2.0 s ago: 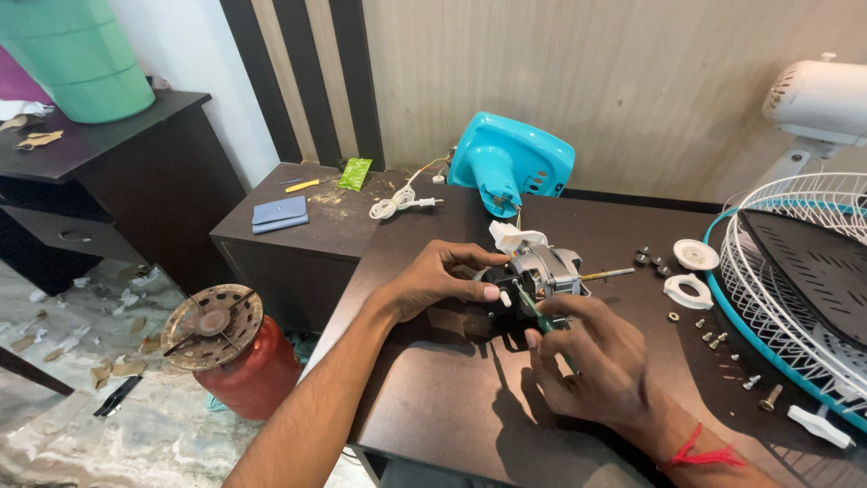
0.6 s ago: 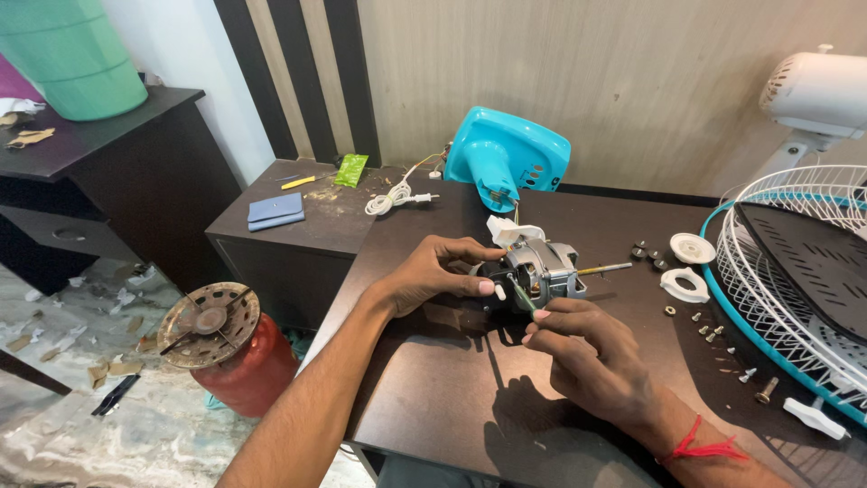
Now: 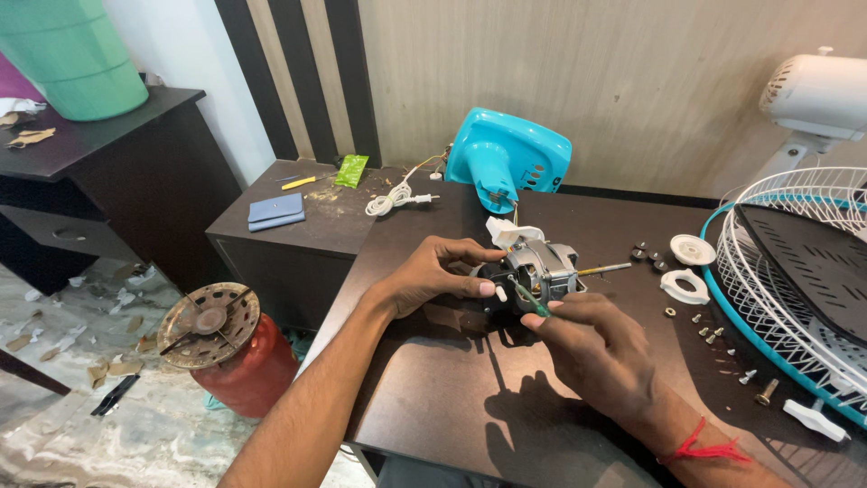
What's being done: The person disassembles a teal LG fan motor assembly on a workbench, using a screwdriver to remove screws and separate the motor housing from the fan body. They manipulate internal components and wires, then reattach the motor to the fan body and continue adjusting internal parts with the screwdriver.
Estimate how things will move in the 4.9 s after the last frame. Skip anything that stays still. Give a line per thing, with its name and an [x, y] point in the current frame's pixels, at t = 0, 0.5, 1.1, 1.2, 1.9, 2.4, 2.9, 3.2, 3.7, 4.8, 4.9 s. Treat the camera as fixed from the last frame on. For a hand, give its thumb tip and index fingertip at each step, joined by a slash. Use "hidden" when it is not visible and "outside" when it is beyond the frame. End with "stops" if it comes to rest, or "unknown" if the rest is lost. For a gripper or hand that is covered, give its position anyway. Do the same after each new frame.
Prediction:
green-handled screwdriver: [539, 309] [541, 309] [544, 314] [535, 316] [537, 312] [551, 321] [536, 311] [553, 323] [544, 320] [542, 316] [549, 322]
right hand: [543, 326]/[536, 317] [532, 325]/[545, 316] [551, 338]/[530, 319] [532, 332]/[538, 327] [537, 332]/[535, 319] [531, 321]/[552, 299] [536, 331]/[537, 314] [536, 319]/[548, 307] [535, 327]/[540, 313] [533, 327]/[545, 318] [525, 333]/[548, 311]

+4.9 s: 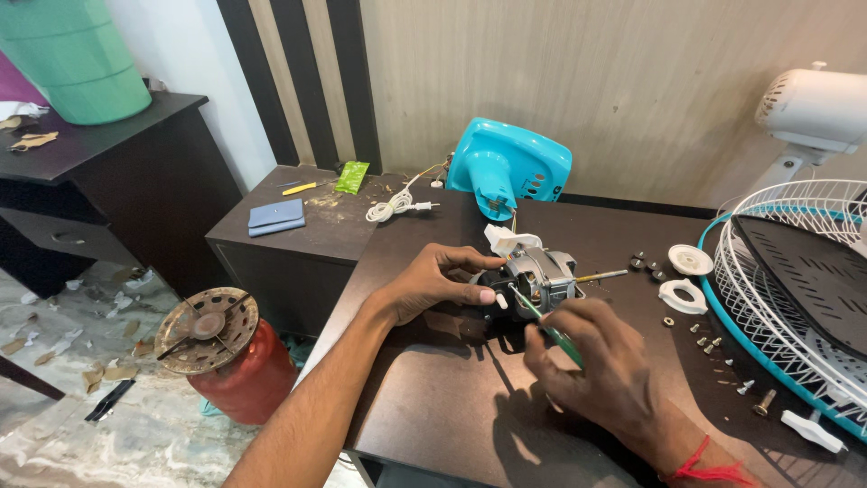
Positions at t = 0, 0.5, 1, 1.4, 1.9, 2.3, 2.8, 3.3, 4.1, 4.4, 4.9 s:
green-handled screwdriver: [550, 331] [561, 329] [545, 317] [557, 325] [544, 320] [560, 331] [537, 314] [535, 313] [562, 320] [541, 310] [543, 313]
right hand: [526, 341]/[549, 319] [537, 324]/[567, 306] [542, 334]/[547, 327] [543, 325]/[565, 315] [543, 338]/[551, 329] [538, 332]/[564, 320] [531, 344]/[544, 323] [532, 333]/[542, 317] [541, 322]/[565, 298] [540, 329]/[558, 312] [536, 336]/[559, 312]

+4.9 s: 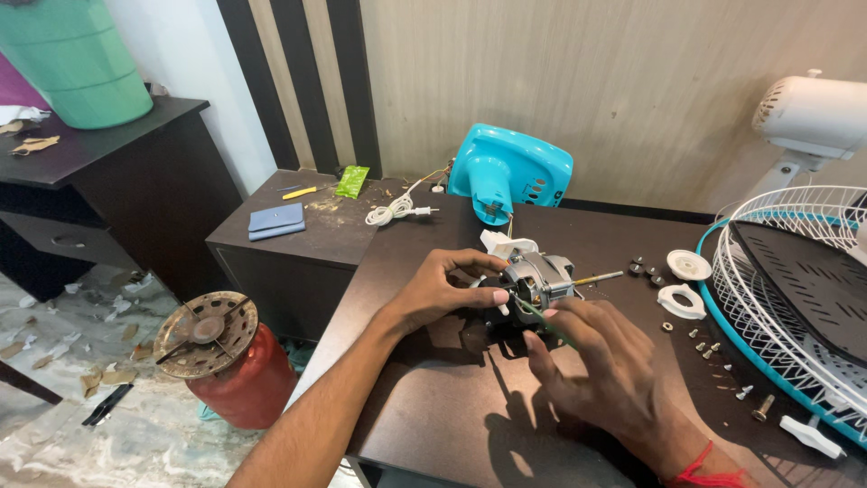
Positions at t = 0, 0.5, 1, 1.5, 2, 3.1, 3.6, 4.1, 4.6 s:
left hand: [500, 298]/[505, 268] [503, 298]/[504, 269] [504, 299]/[505, 266] [503, 298]/[504, 268] [502, 298]/[505, 268] [501, 298]/[504, 268] [491, 287]/[504, 269] [481, 286]/[504, 268] [492, 287]/[504, 266]
right hand: [535, 341]/[557, 317] [540, 338]/[553, 324] [533, 337]/[561, 326] [537, 335]/[563, 329] [538, 342]/[545, 344] [543, 348]/[527, 339] [538, 349]/[533, 342] [530, 330]/[553, 316] [546, 351]/[534, 334]

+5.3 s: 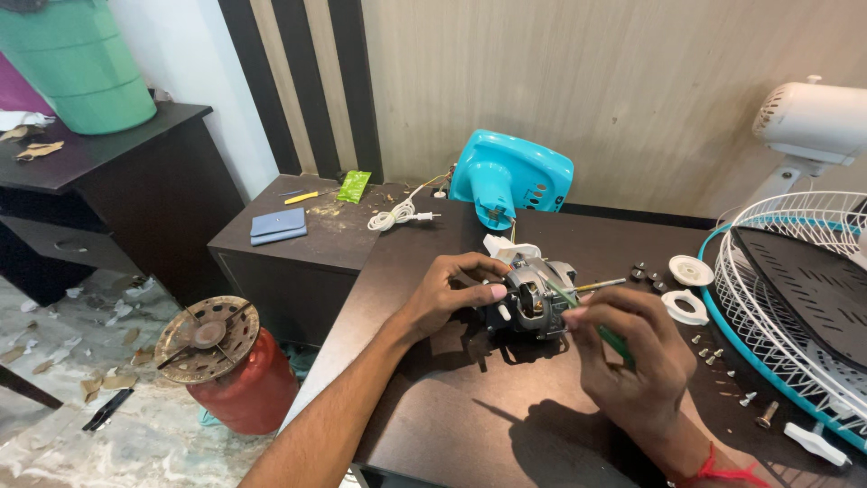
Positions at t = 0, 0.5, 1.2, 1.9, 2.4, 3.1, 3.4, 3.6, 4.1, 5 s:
green-handled screwdriver: [591, 320] hidden hidden hidden hidden [608, 374] [664, 358] [675, 357] [660, 365] hidden
metal fan motor assembly: [535, 296] [530, 295] [534, 287] [535, 286] [535, 285] [533, 297] [536, 298] [540, 299] [530, 298] [487, 245]
left hand: [499, 293]/[508, 275] [488, 283]/[508, 275] [487, 279]/[509, 275] [491, 288]/[509, 277] [492, 289]/[509, 276] [494, 290]/[510, 276] [497, 290]/[511, 277] [513, 325]/[511, 277] [518, 330]/[504, 280] [471, 263]/[469, 234]
right hand: [567, 316]/[582, 310] [565, 314]/[546, 284] [515, 317]/[518, 294] [516, 314]/[523, 299] [517, 317]/[520, 304] [570, 296]/[576, 288] [630, 286]/[625, 285] [644, 269]/[643, 271] [620, 278]/[628, 278] [546, 317]/[546, 294]

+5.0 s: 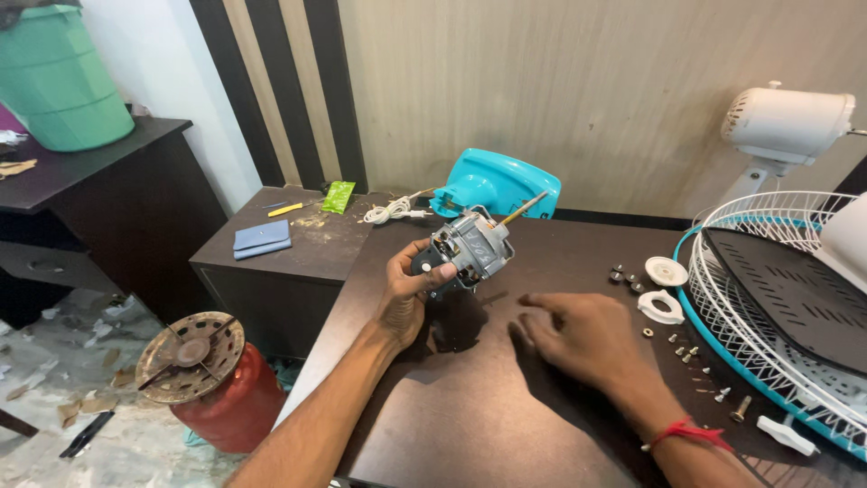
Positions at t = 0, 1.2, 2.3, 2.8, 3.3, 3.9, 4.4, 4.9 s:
green-handled screwdriver: hidden [623, 354] [690, 358] [626, 360] [646, 378] [597, 385] [581, 361] [581, 361]
metal fan motor assembly: [465, 253] [466, 267] [492, 301] [491, 292] stops
left hand: [449, 271]/[447, 243] [453, 292]/[444, 258] [474, 333]/[471, 287] [479, 315]/[463, 275] [477, 285]/[464, 283] stops
right hand: [524, 322]/[524, 299] [559, 280]/[564, 298] [641, 264]/[627, 277] [585, 283]/[590, 278] [581, 292]/[591, 292] [542, 314]/[548, 310] [636, 330]/[627, 315] [796, 458]/[802, 422]

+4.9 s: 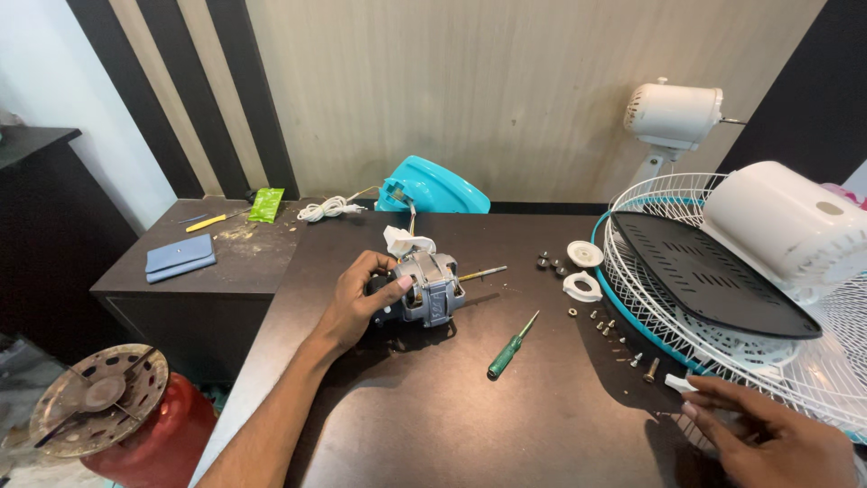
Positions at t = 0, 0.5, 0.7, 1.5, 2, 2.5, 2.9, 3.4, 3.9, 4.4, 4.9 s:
green-handled screwdriver: [511, 347] [511, 347] [511, 347] [511, 347] [511, 347] [478, 345] [457, 353] [421, 370] [462, 264] [447, 265] [446, 269]
left hand: [406, 282]/[398, 279] [408, 282]/[398, 280] [409, 282]/[397, 278] [394, 270]/[397, 278] [383, 270]/[398, 275] [386, 272]/[401, 276] [387, 272]/[402, 277] [416, 304]/[398, 277] [395, 275]/[395, 279] [349, 188]/[347, 215] [394, 180]/[406, 201]
right hand: [694, 406]/[696, 374] [739, 425]/[748, 415] [743, 433]/[749, 417] [738, 419]/[759, 411] [549, 384]/[540, 354] [502, 363]/[472, 334] [449, 363]/[464, 351] [427, 383]/[428, 375] [420, 332]/[450, 259] [418, 327]/[439, 266] [420, 332]/[437, 267]

